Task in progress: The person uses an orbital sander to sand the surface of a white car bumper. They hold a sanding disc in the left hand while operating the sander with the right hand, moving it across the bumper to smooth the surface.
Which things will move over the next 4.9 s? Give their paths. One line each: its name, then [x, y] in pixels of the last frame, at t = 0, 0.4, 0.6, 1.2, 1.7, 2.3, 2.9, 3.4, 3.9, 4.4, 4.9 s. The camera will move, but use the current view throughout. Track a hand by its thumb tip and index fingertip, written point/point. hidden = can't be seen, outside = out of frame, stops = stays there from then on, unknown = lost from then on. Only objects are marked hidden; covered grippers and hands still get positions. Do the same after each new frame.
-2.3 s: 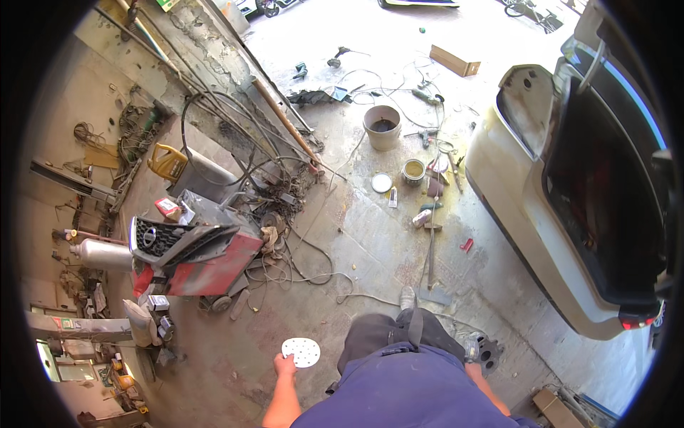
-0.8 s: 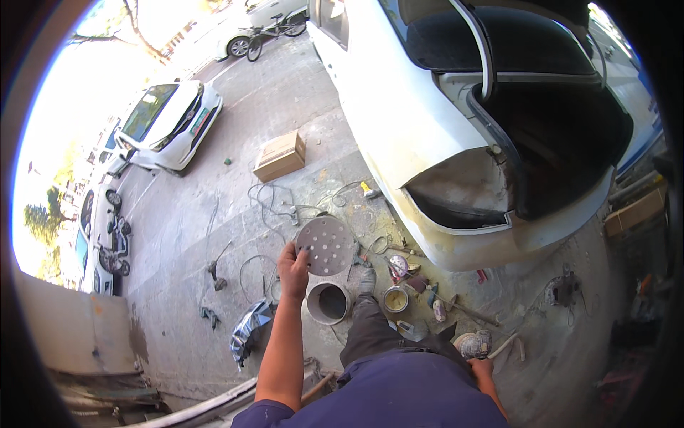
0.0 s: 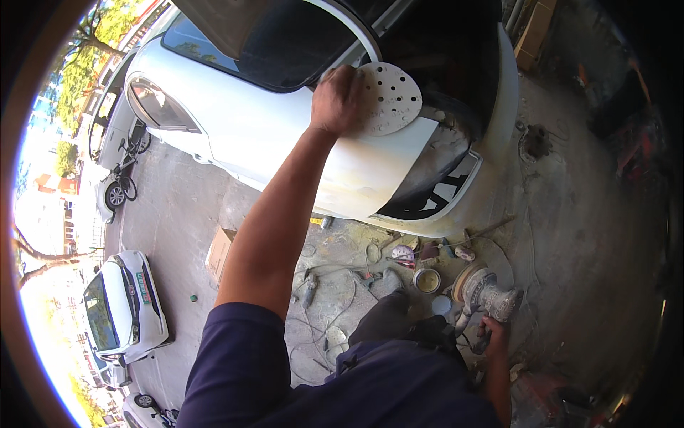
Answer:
white perforated sanding disc: [384, 98] [382, 96] [386, 97] [393, 97] [398, 94] [396, 96] [406, 90] [406, 90] [404, 92] stops
dusty gray orbital sander: [486, 294] [431, 251] [405, 240] [405, 236] [408, 237] [411, 236] [399, 240] stops
left hand: [363, 75]/[354, 81] [363, 72]/[353, 79] [365, 72]/[355, 77] [369, 72]/[359, 79] [373, 71]/[367, 77] [370, 73]/[365, 79] [375, 72]/[373, 78] [377, 73]/[373, 80] [373, 75]/[371, 80] [372, 76]/[369, 79] [368, 72]/[365, 75]
right hand: [486, 319]/[485, 318] [434, 278]/[428, 280] [408, 265]/[403, 268] [406, 263]/[404, 263] [410, 266]/[406, 265] [410, 265]/[407, 265] [401, 266]/[397, 265] stops

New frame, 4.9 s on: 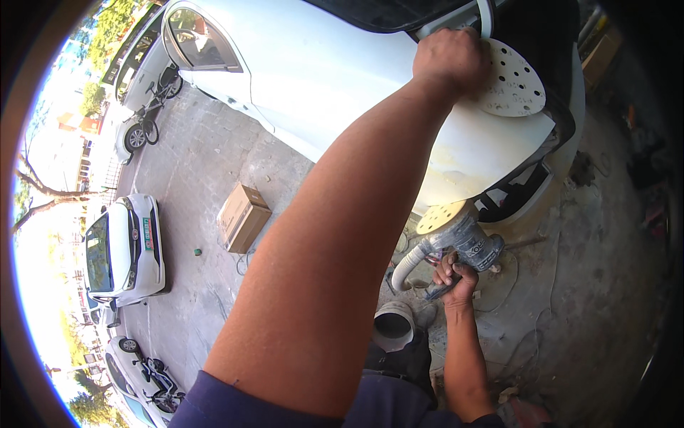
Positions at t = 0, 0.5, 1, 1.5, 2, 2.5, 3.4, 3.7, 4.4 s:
white perforated sanding disc: [506, 78] [506, 82] [516, 82] [557, 110] [569, 127] [576, 170] [585, 109] [580, 96] [552, 98]
dusty gray orbital sander: [462, 235] [482, 230] [474, 276] [465, 280] [457, 272] [463, 267] [467, 239] [481, 243] [489, 250]
left hand: [480, 48]/[470, 51] [482, 55]/[472, 57] [496, 55]/[485, 55] [544, 80]/[531, 78] [562, 83]/[545, 78] [575, 132]/[562, 120] [593, 101]/[580, 76] [568, 79]/[561, 55] [538, 79]/[529, 62]
right hand: [457, 266]/[452, 262] [478, 261]/[471, 253] [460, 301]/[460, 294] [447, 296]/[447, 293] [439, 292]/[441, 289] [442, 280]/[448, 280] [451, 250]/[460, 248] [461, 252]/[474, 254] [471, 257]/[476, 258]

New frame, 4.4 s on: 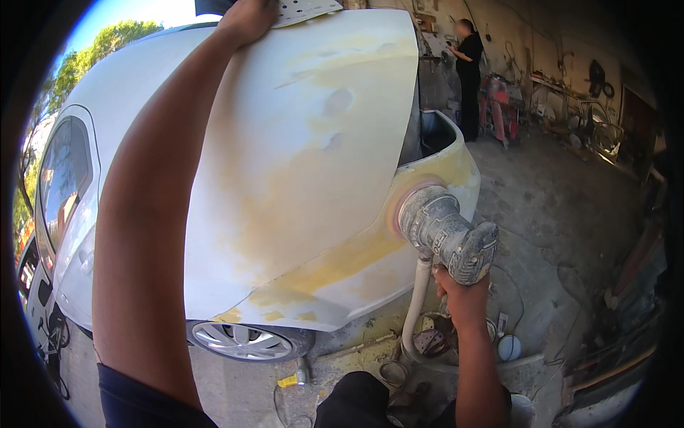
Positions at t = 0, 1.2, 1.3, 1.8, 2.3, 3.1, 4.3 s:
dusty gray orbital sander: [442, 229] [445, 230] [446, 223] [446, 227] [449, 217] [446, 216] [433, 246]
right hand: [439, 269]/[444, 263] [441, 268]/[448, 259] [443, 263]/[451, 254] [437, 266]/[455, 245] [443, 261]/[451, 250] [442, 257]/[451, 248] [426, 286]/[439, 273]

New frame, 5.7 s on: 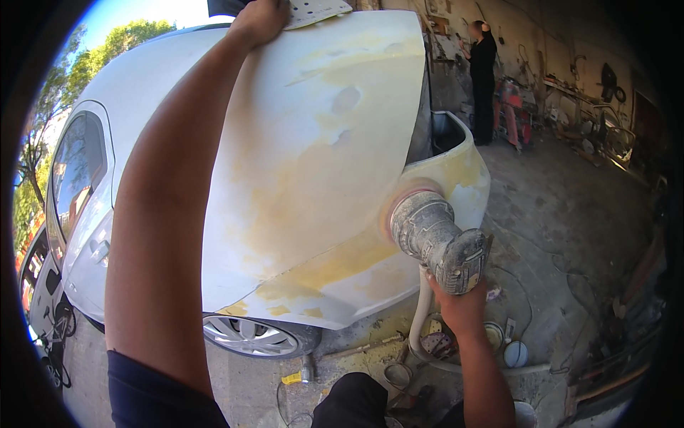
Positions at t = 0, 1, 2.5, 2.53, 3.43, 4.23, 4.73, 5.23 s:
dusty gray orbital sander: [435, 236] [461, 218] [456, 250] [456, 246] [461, 243] [467, 226] [470, 222] [483, 214]
right hand: [429, 276]/[443, 265] [449, 257]/[463, 242] [443, 287]/[450, 281] [446, 283]/[452, 277] [454, 275]/[460, 271] [462, 262]/[470, 256] [466, 258]/[474, 251] [479, 250]/[484, 244]

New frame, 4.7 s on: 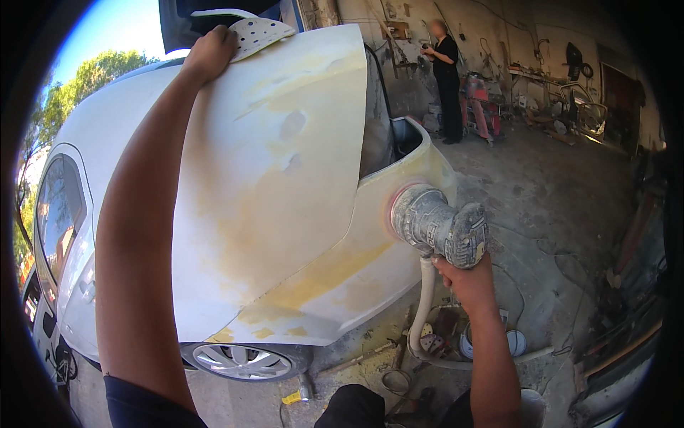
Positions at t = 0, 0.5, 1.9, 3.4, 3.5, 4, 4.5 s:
dusty gray orbital sander: [437, 223] [449, 213] [434, 213] [419, 269] [421, 264] [404, 278] [395, 281]
right hand: [438, 259]/[445, 251] [449, 249]/[454, 243] [440, 251]/[446, 245] [410, 303]/[422, 291] [411, 299]/[422, 288] [397, 314]/[413, 295] [391, 315]/[406, 296]

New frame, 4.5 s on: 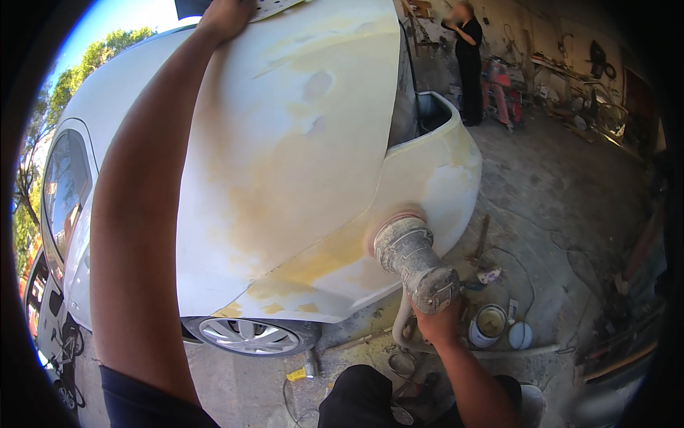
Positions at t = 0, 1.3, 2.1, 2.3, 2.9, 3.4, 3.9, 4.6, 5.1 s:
dusty gray orbital sander: [414, 260] [416, 263] [422, 244] [410, 265] [392, 277] [389, 277] [384, 274] [385, 270] [369, 270]
right hand: [407, 296]/[424, 277] [412, 292]/[430, 272] [411, 286]/[431, 265] [404, 297]/[423, 276] [392, 314]/[399, 297] [390, 314]/[396, 301] [387, 314]/[394, 299] [384, 311]/[394, 289] [369, 312]/[378, 295]

